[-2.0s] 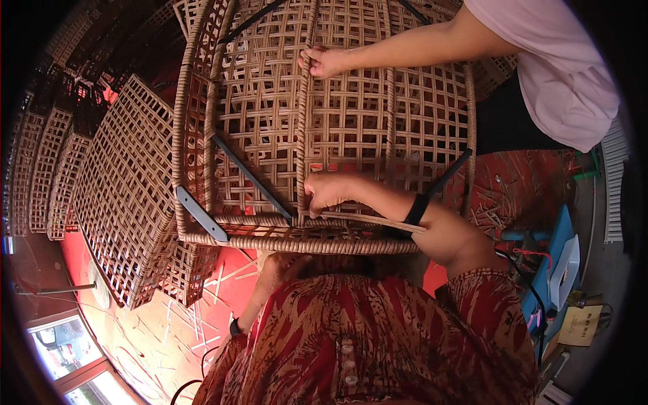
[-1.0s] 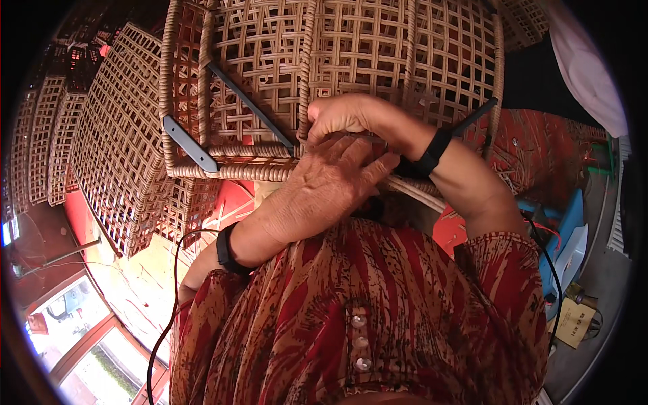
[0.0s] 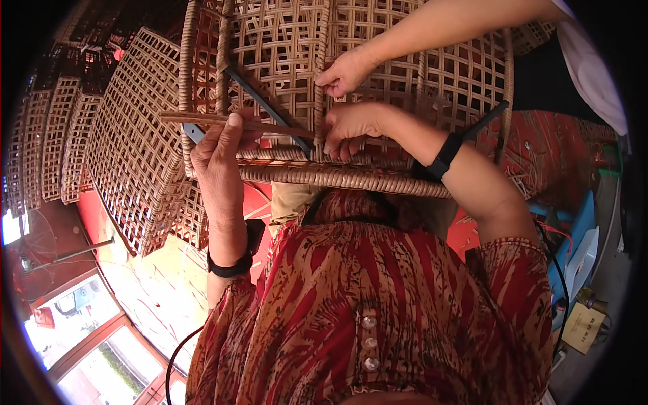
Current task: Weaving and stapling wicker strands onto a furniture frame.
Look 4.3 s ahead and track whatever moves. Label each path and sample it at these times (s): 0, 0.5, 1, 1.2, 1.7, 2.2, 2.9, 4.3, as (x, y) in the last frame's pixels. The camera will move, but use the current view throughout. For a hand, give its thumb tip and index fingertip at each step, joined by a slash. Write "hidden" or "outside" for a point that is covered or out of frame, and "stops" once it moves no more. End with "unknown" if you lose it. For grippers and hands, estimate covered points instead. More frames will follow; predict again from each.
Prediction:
flat brown wicker strand: (237, 124) (236, 136) (242, 136) (240, 138) (246, 148) stops
left hand: (234, 117)/(249, 112) (232, 133)/(238, 125) (238, 133)/(246, 128) (238, 134)/(247, 128) (249, 140)/(257, 136) (250, 146)/(258, 143) stops
right hand: (326, 150)/(327, 150) (311, 148)/(318, 149) (311, 107)/(326, 110) (313, 78)/(327, 84) (320, 52)/(330, 55) (317, 25)/(321, 30) outside (320, 31)/(315, 33)

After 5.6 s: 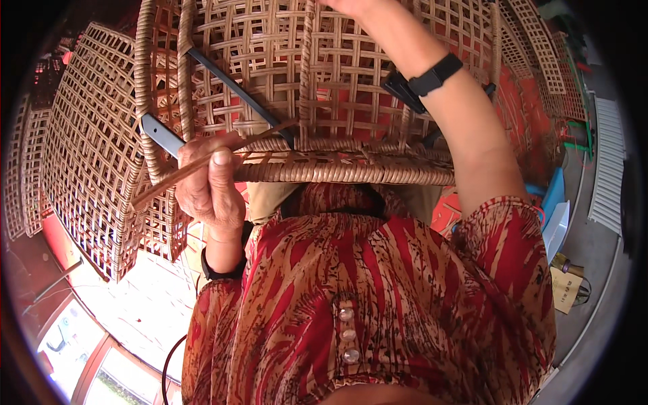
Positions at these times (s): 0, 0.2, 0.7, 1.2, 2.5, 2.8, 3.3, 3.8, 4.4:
flat brown wicker strand: (215, 158) (212, 156) (213, 161) (216, 157) (226, 159) (222, 165) (263, 159) (246, 162) (231, 161)
left hand: (220, 144)/(228, 135) (218, 148)/(226, 140) (221, 152)/(230, 145) (222, 152)/(233, 145) (243, 149)/(247, 140) (241, 156)/(245, 145) (291, 146)/(295, 136) (276, 154)/(285, 136) (264, 155)/(278, 135)
right hand: outside outside (285, 110)/(294, 117) (295, 46)/(299, 50) outside outside (300, 11)/(304, 10) (292, 30)/(297, 33) (292, 110)/(301, 108)

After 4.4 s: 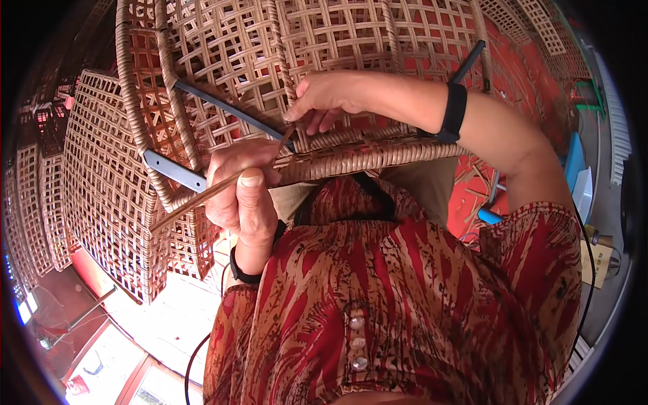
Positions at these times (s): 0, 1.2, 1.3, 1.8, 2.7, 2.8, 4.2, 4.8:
flat brown wicker strand: (231, 180) (205, 112) (203, 115) (194, 128) (216, 147) (211, 145) hidden (274, 85)
left hand: (247, 176)/(263, 152) (207, 109)/(230, 100) (205, 110)/(228, 100) (183, 127)/(206, 114) (241, 154)/(265, 154) (238, 153)/(264, 154) (255, 102)/(260, 84) (287, 97)/(282, 98)
right hand: (287, 120)/(297, 117) (298, 133)/(301, 125) (294, 137)/(298, 128) (280, 104)/(279, 94) (276, 69)/(274, 80) (276, 66)/(276, 79) (297, 100)/(284, 97) (291, 102)/(286, 94)

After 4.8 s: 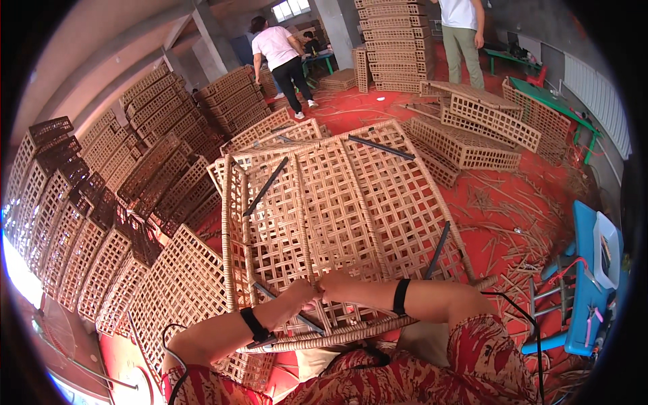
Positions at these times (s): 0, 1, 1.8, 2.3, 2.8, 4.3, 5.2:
flat brown wicker strand: (316, 288) hidden (321, 298) (324, 304) (324, 317) (327, 330) (339, 347)
left hand: (324, 296)/(321, 296) (321, 297)/(317, 296) (313, 308)/(308, 304) (320, 308)/(311, 297) (322, 322)/(319, 320) (325, 315)/(322, 313) (329, 352)/(330, 354)
right hand: (328, 300)/(325, 294) (317, 306)/(312, 305) (320, 310)/(307, 305) (320, 300)/(306, 296) (320, 304)/(319, 307) (331, 323)/(321, 318) (335, 342)/(339, 334)

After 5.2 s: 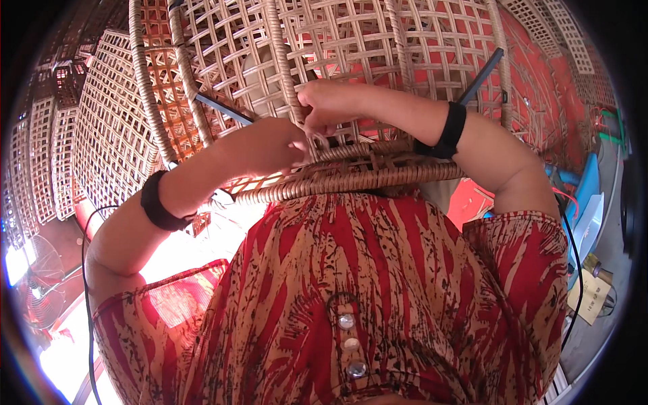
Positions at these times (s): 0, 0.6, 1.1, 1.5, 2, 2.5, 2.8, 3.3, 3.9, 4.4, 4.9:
flat brown wicker strand: (312, 144) (302, 134) (306, 132) (285, 141) (309, 151) (338, 141) (333, 142) (303, 141) (300, 141) (306, 143) (335, 150)
left hand: (298, 152)/(299, 154) (297, 112)/(292, 108) (301, 119)/(294, 116) (291, 159)/(284, 158) (308, 163)/(299, 161) (301, 119)/(297, 120) (302, 121)/(301, 118) (301, 123)/(297, 123) (298, 142)/(293, 147) (304, 152)/(290, 167) (292, 135)/(291, 133)
right hand: (307, 136)/(312, 123) (309, 120)/(306, 112) (298, 127)/(284, 118) (289, 151)/(312, 131) (304, 149)/(309, 138) (313, 125)/(304, 121) (311, 117)/(308, 119) (303, 129)/(286, 125) (310, 130)/(278, 119) (300, 136)/(309, 131) (316, 149)/(309, 139)

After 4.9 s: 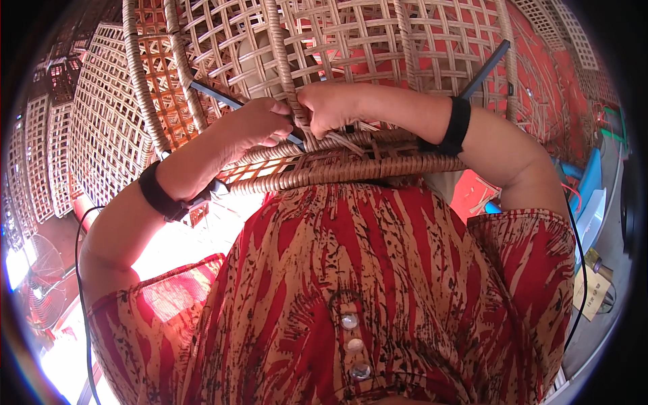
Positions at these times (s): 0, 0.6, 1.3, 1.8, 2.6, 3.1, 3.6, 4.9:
flat brown wicker strand: (337, 139) (304, 129) (302, 132) (301, 128) (295, 128) (295, 132) (297, 139) (310, 153)
left hand: (293, 124)/(292, 121) (300, 117)/(300, 115) (296, 122)/(295, 117) (301, 127)/(298, 123) (296, 145)/(289, 144) (288, 149)/(285, 145) (290, 155)/(291, 152) (301, 167)/(302, 164)
right hand: (318, 138)/(311, 127) (314, 118)/(315, 112) (305, 127)/(289, 121) (304, 127)/(281, 119) (297, 126)/(303, 120) (297, 134)/(309, 126) (300, 131)/(312, 127) (303, 149)/(313, 143)

